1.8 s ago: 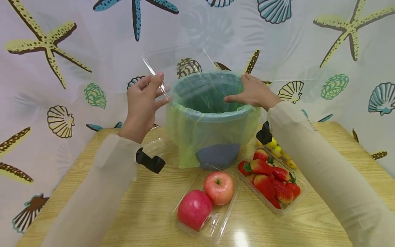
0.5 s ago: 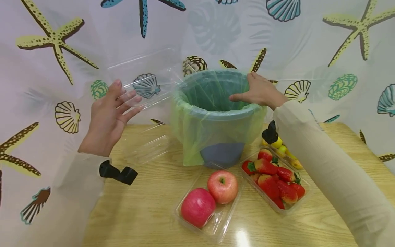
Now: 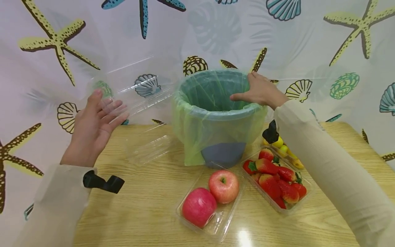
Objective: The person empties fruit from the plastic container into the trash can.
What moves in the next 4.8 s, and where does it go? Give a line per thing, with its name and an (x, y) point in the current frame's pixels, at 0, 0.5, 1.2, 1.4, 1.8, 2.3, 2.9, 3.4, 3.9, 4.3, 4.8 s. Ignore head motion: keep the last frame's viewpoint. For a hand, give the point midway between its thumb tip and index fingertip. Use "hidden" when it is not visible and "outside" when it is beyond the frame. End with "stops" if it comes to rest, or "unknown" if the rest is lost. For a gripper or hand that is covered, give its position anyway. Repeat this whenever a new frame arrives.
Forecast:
clear plastic tray: (133, 91) (134, 110) (135, 130) (136, 138) (142, 150) (151, 162) (157, 173) stops
left hand: (105, 97) (99, 110) (107, 135) (109, 140) (113, 149) (122, 159) (132, 168) (132, 169) (132, 171) (128, 170) (121, 180)

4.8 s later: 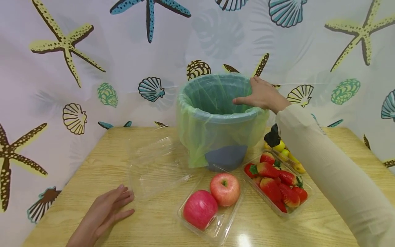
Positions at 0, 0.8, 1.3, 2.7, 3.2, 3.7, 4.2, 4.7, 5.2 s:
clear plastic tray: (210, 204) (210, 204) (210, 204) (206, 205) (203, 202) (202, 200) (204, 197) (205, 201) (208, 203)
deep pink-red apple: (201, 209) (201, 209) (201, 209) (192, 205) (188, 200) (187, 197) (188, 191) (189, 195) (192, 194)
light red-yellow apple: (225, 189) (225, 189) (225, 189) (221, 192) (219, 193) (219, 193) (220, 193) (222, 193) (225, 198)
left hand: (123, 181) (141, 197) (161, 197) (169, 201) (163, 192) (160, 185) (165, 184) (175, 190) (177, 195)

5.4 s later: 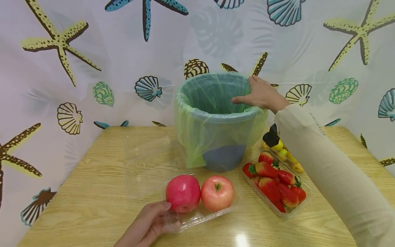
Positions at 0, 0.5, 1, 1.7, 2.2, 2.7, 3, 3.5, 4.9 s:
clear plastic tray: (199, 201) (183, 192) (163, 182) (146, 167) (137, 151) (135, 134) (131, 125) (131, 109) (171, 85)
deep pink-red apple: (183, 193) (166, 186) (146, 180) (129, 164) (119, 150) (118, 135) (114, 126) (114, 110) (153, 80)
light red-yellow apple: (217, 193) (202, 183) (183, 172) (164, 153) (154, 138) (153, 123) (149, 114) (150, 98) (189, 77)
left hand: (169, 196) (154, 190) (134, 183) (120, 169) (112, 154) (111, 137) (107, 130) (107, 117) (143, 89)

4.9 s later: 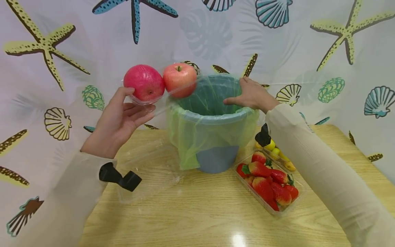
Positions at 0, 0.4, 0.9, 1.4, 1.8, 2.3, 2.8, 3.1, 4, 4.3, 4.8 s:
clear plastic tray: (162, 87) (178, 81) (191, 80) (199, 86) (200, 89) (204, 96) (205, 96) (205, 96) (208, 95) (209, 93) (208, 92)
deep pink-red apple: (144, 83) (162, 75) (181, 71) (194, 76) (200, 80) (207, 92) (208, 93) (208, 93) (218, 113) hidden hidden
light red-yellow apple: (180, 80) (195, 77) (208, 81) (214, 90) (215, 95) (212, 110) (212, 111) (211, 112) hidden hidden hidden
left hand: (133, 92) (152, 84) (168, 82) (175, 85) (179, 87) (187, 94) (188, 94) (189, 94) (189, 92) stops

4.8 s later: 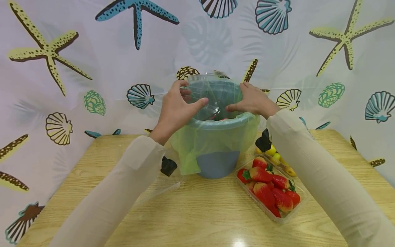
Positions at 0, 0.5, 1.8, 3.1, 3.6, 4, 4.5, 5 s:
clear plastic tray: (209, 96) (200, 90) (138, 105) (133, 169) (151, 186) (165, 201) (183, 214) (182, 210)
left hand: (188, 94) (174, 88) (108, 111) (102, 171) (114, 189) (135, 199) (154, 208) (156, 210)

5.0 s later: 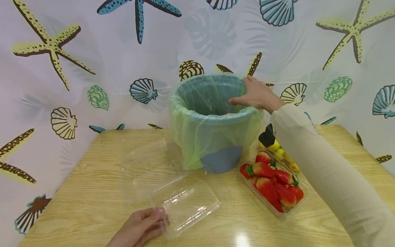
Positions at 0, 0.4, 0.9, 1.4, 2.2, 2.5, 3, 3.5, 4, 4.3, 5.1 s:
left hand: (159, 203) (155, 203) (144, 189) (143, 172) (153, 118) (163, 94) (182, 89) (181, 90) unknown

